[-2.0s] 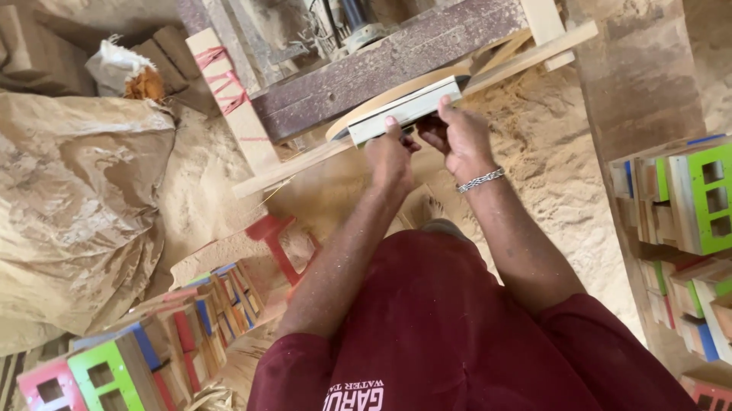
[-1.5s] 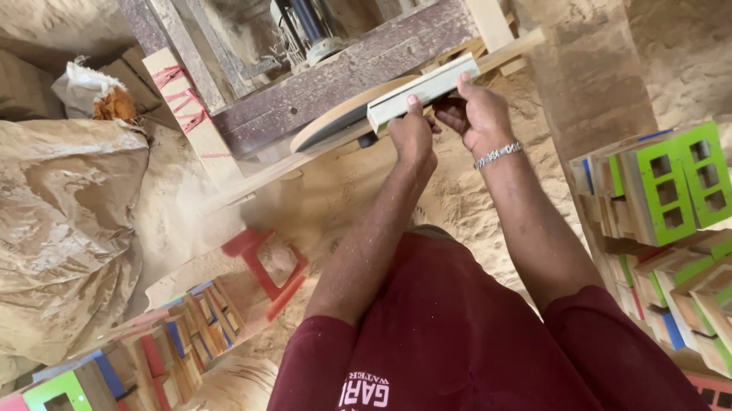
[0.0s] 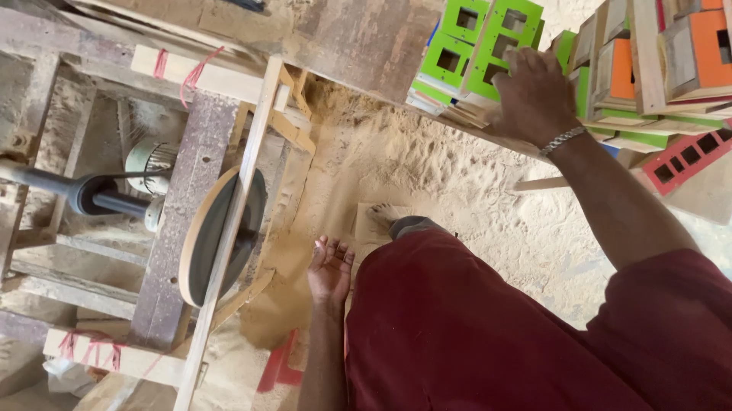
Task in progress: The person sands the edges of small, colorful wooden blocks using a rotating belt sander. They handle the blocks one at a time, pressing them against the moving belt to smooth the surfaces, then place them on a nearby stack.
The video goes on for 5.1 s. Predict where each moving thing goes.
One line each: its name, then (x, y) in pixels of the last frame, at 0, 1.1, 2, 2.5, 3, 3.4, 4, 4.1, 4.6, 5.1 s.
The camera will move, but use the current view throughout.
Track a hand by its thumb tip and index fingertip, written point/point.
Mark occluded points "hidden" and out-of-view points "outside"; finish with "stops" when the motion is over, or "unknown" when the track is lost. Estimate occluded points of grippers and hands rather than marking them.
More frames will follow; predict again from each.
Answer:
green three-hole wooden block: (503, 48) hidden (467, 42) stops
green three-hole wooden block: outside outside outside (231, 356) (189, 335) (190, 330) (177, 279) (175, 267) (173, 213) (187, 211)
left hand: (317, 241)/(324, 238) outside outside (261, 332)/(263, 322) (216, 321)/(220, 316) (220, 317)/(222, 312) (219, 271)/(222, 267) (218, 260)/(222, 256) (222, 204)/(229, 203) (248, 186)/(240, 183)
right hand: (491, 122)/(506, 90) (349, 273)/(332, 254) (276, 404)/(222, 400) (273, 293)/(267, 287) (209, 267)/(229, 276) (213, 263)/(223, 270) (209, 211)/(237, 221) (211, 198)/(235, 210) (206, 145)/(216, 154) (237, 124)/(239, 137)

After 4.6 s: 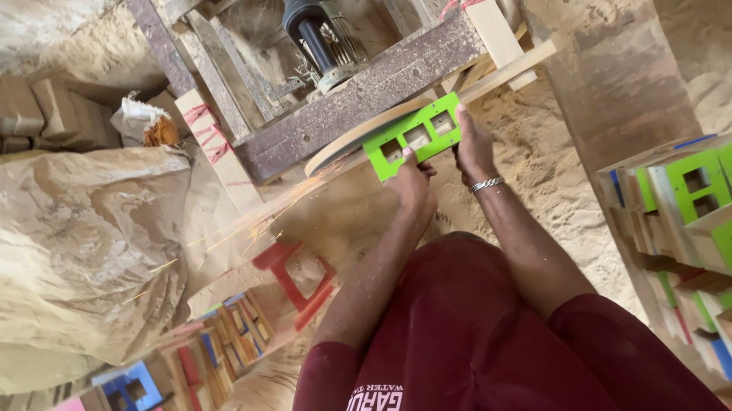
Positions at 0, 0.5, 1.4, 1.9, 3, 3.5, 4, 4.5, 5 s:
green three-hole wooden block: (415, 136) (476, 176) (428, 311) (365, 270) (367, 207) (388, 194) (405, 238) (309, 272) (284, 243)
left hand: (407, 147)/(408, 150) (455, 166)/(446, 153) (406, 293)/(389, 262) (355, 244)/(362, 230) (381, 195)/(384, 195) (407, 182)/(403, 184) (435, 194)/(420, 176) (321, 247)/(316, 236) (294, 232)/(289, 222)
right hand: (463, 106)/(450, 114) (532, 134)/(502, 134) (430, 283)/(447, 250) (380, 237)/(376, 228) (400, 175)/(396, 190) (427, 161)/(421, 173) (439, 179)/(438, 182) (370, 225)/(368, 225) (342, 194)/(343, 217)

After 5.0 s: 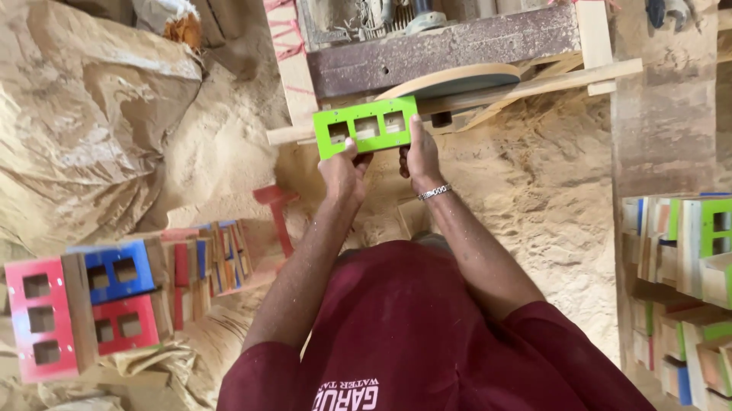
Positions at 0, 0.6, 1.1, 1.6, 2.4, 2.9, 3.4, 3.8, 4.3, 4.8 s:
green three-hole wooden block: (366, 127) (408, 120) (458, 111) (497, 97) (471, 185) (404, 142) (411, 120) (463, 110) (491, 99) (457, 172)
left hand: (351, 142)/(347, 133) (395, 135)/(385, 124) (445, 125)/(439, 119) (483, 113)/(470, 114) (436, 210)/(420, 179) (384, 161)/(385, 151) (396, 140)/(392, 131) (448, 126)/(439, 119) (469, 124)/(467, 121) (448, 184)/(443, 158)
right hand: (418, 114)/(408, 140) (464, 104)/(444, 125) (516, 97)/(489, 109) (559, 83)/(537, 105) (520, 206)/(507, 167) (454, 133)/(439, 149) (465, 106)/(452, 133) (518, 93)/(497, 113) (552, 86)/(527, 106) (477, 162)/(479, 142)

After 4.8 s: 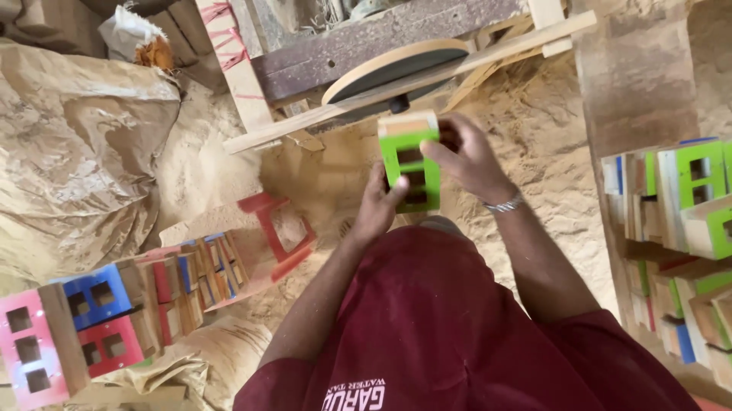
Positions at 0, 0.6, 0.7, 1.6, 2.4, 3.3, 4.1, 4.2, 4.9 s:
green three-hole wooden block: (411, 162) (386, 133) (393, 136) (434, 99) (395, 158) (361, 76) (418, 43) (428, 41) (657, 51)
left hand: (406, 174)/(400, 150) (377, 142)/(385, 141) (381, 144)/(384, 144) (430, 118)/(425, 123) (407, 167)/(409, 165) (346, 89)/(352, 85) (409, 73)/(419, 80) (416, 68)/(425, 76) (551, 107)/(550, 81)
right hand: (422, 150)/(426, 130) (396, 114)/(389, 138) (400, 114)/(394, 142) (450, 88)/(441, 110) (411, 159)/(419, 138) (403, 68)/(392, 75) (464, 42)/(451, 52) (472, 39)/(459, 49) (666, 98)/(630, 86)

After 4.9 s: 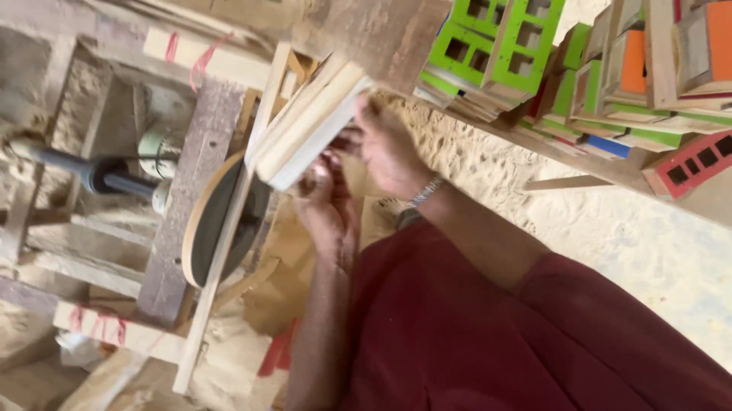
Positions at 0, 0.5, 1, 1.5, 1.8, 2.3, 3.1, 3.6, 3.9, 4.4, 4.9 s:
green three-hole wooden block: (311, 121) (484, 39) (466, 29) hidden hidden hidden (504, 22) stops
red three-hole wooden block: outside outside outside outside outside outside (317, 307) (252, 311) (250, 311) (263, 297) (266, 280)
left hand: (326, 168)/(305, 153) (382, 204)/(378, 197) (352, 240)/(352, 239) outside outside outside (320, 326)/(320, 319) (257, 324)/(261, 320) (257, 326)/(261, 320) (270, 308)/(274, 303) (276, 291)/(282, 289)
right hand: (365, 103)/(345, 102) (513, 47)/(498, 47) (489, 53)/(473, 44) (382, 242)/(367, 230) (352, 295)/(337, 283) (354, 307)/(340, 295) (344, 288)/(327, 274) (265, 264)/(277, 279) (262, 264)/(270, 273) (272, 245)/(276, 255) (276, 226)/(293, 242)

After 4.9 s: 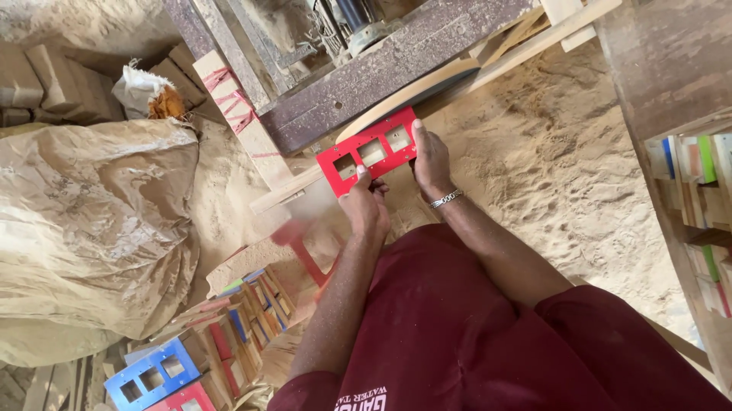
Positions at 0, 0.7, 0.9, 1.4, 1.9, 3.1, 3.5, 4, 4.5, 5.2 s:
red three-hole wooden block: (369, 152) (383, 134) (389, 128) (418, 113) (463, 82) (406, 278) (438, 260) (398, 224) (361, 195) (374, 170)
left hand: (361, 167)/(365, 170) (373, 151)/(379, 157) (378, 146)/(383, 151) (406, 132)/(412, 142) (452, 93)/(451, 98) (384, 281)/(358, 238) (430, 279)/(414, 250) (385, 211)/(388, 205) (352, 183)/(363, 183) (371, 164)/(379, 167)
right hand: (421, 121)/(412, 147) (434, 103)/(427, 134) (440, 97)/(435, 131) (470, 83)/(458, 111) (517, 48)/(497, 68) (465, 271)/(461, 223) (470, 252)/(472, 217) (415, 197)/(400, 196) (371, 167)/(369, 191) (390, 147)/(394, 168)

